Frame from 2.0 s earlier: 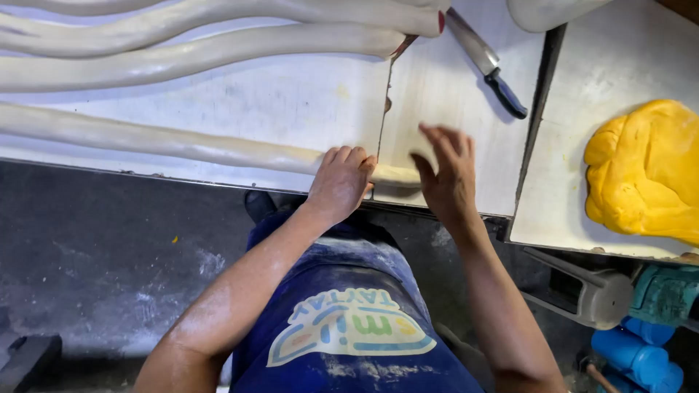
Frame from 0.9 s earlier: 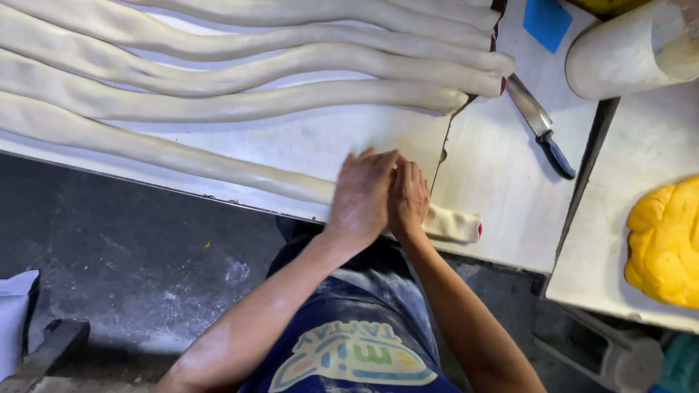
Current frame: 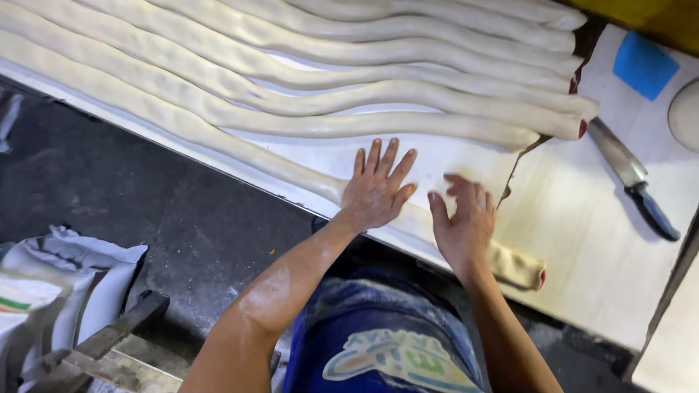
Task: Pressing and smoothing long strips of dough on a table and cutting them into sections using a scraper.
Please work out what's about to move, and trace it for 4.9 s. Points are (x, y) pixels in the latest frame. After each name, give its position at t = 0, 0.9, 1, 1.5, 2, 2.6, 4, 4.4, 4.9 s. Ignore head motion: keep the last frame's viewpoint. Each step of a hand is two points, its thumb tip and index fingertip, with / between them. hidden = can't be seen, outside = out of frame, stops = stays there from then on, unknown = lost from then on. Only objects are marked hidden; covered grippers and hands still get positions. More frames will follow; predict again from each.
long white dough strip: (273, 166) (259, 163) (261, 160) (267, 164) stops
long white dough strip: (273, 124) (273, 124) (273, 124) (273, 124) (251, 115) (148, 93) outside (139, 60) (365, 150)
left hand: (413, 189)/(415, 153) (331, 136)/(319, 89) (318, 140)/(309, 95) (263, 97)/(252, 66) (239, 92)/(227, 58) (377, 185)/(378, 148) (290, 136)/(295, 100) (346, 165)/(358, 142) (385, 182)/(400, 167)
right hand: (431, 197)/(446, 178) (365, 170)/(372, 158) (366, 171)/(372, 161) (362, 169)/(366, 161) (531, 134)/(560, 142) (519, 199)/(562, 166) (322, 167)/(332, 146) (370, 184)/(377, 164) (437, 215)/(441, 184)

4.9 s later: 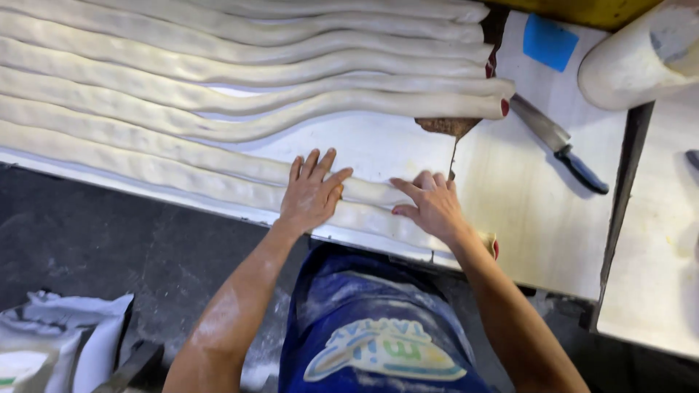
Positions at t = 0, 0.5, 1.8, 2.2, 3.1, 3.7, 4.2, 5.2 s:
long white dough strip: (240, 165) (238, 166) (232, 160) (232, 163) (206, 160) (147, 143) (129, 137) (256, 180)
long white dough strip: (240, 131) (240, 131) (240, 131) (240, 131) (240, 131) (240, 131) (240, 131) (247, 149)
left hand: (339, 189)/(351, 172) (368, 198)/(377, 182) (351, 191)/(351, 176) (352, 154)/(352, 122) (347, 147)/(339, 112) (280, 144)/(277, 107) (234, 124)/(223, 87) (304, 115)/(297, 98)
right hand: (394, 210)/(393, 181) (441, 229)/(448, 195) (405, 161)/(404, 153) (375, 153)/(372, 141) (389, 174)/(397, 156) (362, 165)/(369, 150) (360, 162)/(369, 149) (470, 102)/(494, 100)

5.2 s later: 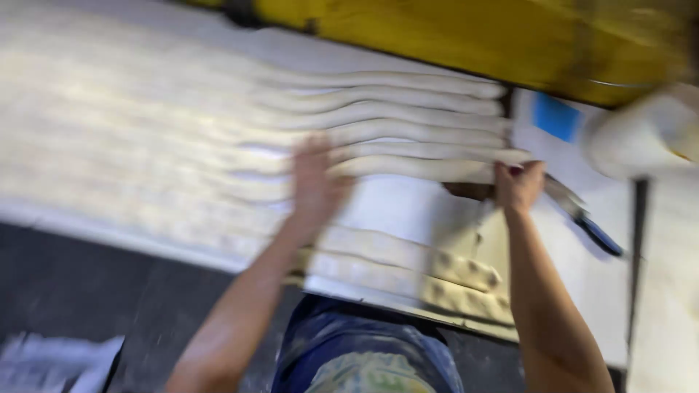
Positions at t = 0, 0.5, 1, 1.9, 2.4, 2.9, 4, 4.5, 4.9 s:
long white dough strip: (268, 190) (131, 211) (29, 167) (75, 133) (241, 175) (385, 216) (471, 232) (520, 252) (444, 236)
left hand: (350, 174)/(348, 159) (414, 267)/(429, 210) (249, 183)/(227, 145) (286, 191)/(294, 172) (356, 214)/(367, 198) (409, 223)/(410, 209) (470, 242)/(476, 226) (531, 287)/(551, 239) (503, 265)/(515, 226)
right hand: (500, 164)/(523, 165) (512, 220)/(532, 207) (296, 211)/(299, 193) (335, 217)/(340, 192) (388, 226)/(389, 205) (478, 250)/(484, 219) (506, 251)/(515, 237) (542, 262)/(553, 251) (542, 258)/(551, 244)

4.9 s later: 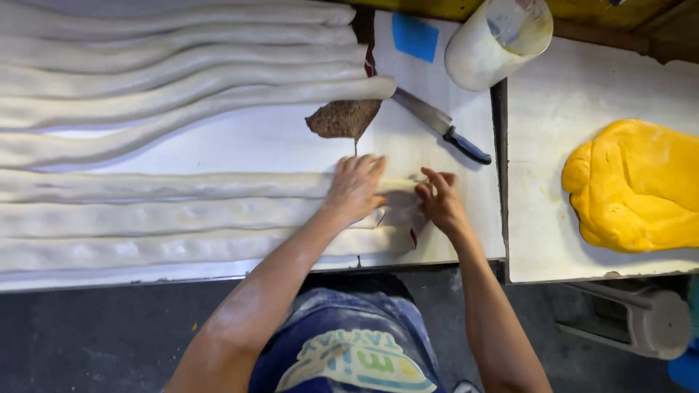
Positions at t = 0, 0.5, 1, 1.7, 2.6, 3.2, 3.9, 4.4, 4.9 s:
long white dough strip: (208, 186) (208, 186) (187, 185) (153, 190) (110, 192) (53, 188) (62, 190) (22, 192) (64, 190)
left hand: (385, 203)/(386, 162) (379, 193)/(374, 175) (323, 184)/(317, 168) (263, 185)/(255, 161) (203, 190)/(186, 165) (142, 181)/(137, 157) (173, 120)/(142, 80) (108, 136)/(75, 94) (40, 121)/(12, 94)
right hand: (417, 187)/(424, 172) (417, 168)/(423, 144) (390, 142)/(393, 129) (325, 148)/(323, 132) (254, 155)/(239, 147) (205, 150)/(192, 134) (255, 161)/(257, 153) (259, 158)/(263, 154) (240, 135)/(236, 121)

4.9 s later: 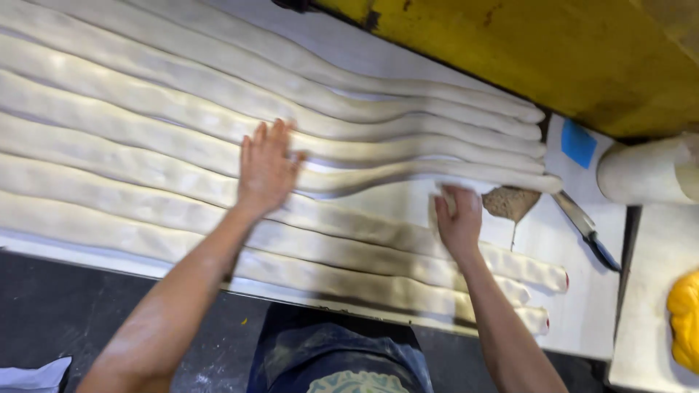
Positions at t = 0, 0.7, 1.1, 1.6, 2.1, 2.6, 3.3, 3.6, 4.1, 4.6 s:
long white dough strip: (311, 180) (295, 178) (304, 175) (284, 176) (332, 185) (293, 182) (294, 178) (292, 186) (314, 182) (352, 200)
left hand: (306, 153)/(291, 125) (268, 163)/(256, 129) (285, 175)/(290, 156) (284, 179)/(291, 170) (326, 190)/(329, 175) (362, 205)/(368, 182) (369, 207)/(377, 191) (385, 201)/(385, 186) (393, 215)/(406, 204) (446, 228)/(451, 209)
right hand: (442, 200)/(446, 189) (394, 200)/(394, 174) (331, 190)/(346, 160) (296, 188)/(294, 167) (350, 201)/(368, 173) (376, 226)/(388, 179) (391, 211)/(388, 188) (401, 210)/(404, 190) (427, 224)/(430, 202) (490, 230)/(492, 208)

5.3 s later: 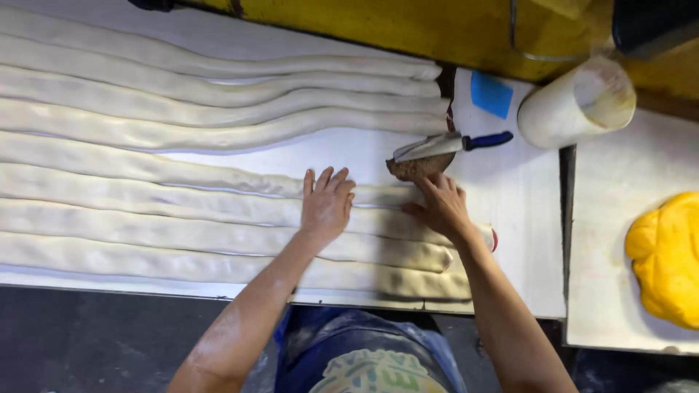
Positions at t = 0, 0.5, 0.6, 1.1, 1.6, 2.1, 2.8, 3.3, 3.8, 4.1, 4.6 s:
long white dough strip: (240, 180) (273, 185) (277, 186) (293, 188) (240, 180) (212, 175) (207, 178) (185, 172) (159, 170) (141, 163) (124, 164)
left hand: (352, 197)/(354, 185) (411, 201)/(418, 177) (414, 203)/(417, 188) (439, 207)/(438, 197) (375, 197)/(379, 180) (265, 219)/(255, 190) (266, 215)/(256, 186) (247, 214)/(233, 179) (242, 196)/(248, 173) (228, 186)/(221, 159) (195, 193)/(185, 167)
right hand: (405, 210)/(408, 177) (432, 218)/(436, 193) (444, 212)/(445, 190) (452, 218)/(451, 199) (423, 162)/(426, 162) (400, 149)/(403, 148) (419, 160)/(421, 159) (339, 153)/(335, 145) (290, 148)/(292, 155) (277, 143)/(269, 133) (231, 149)/(222, 147)

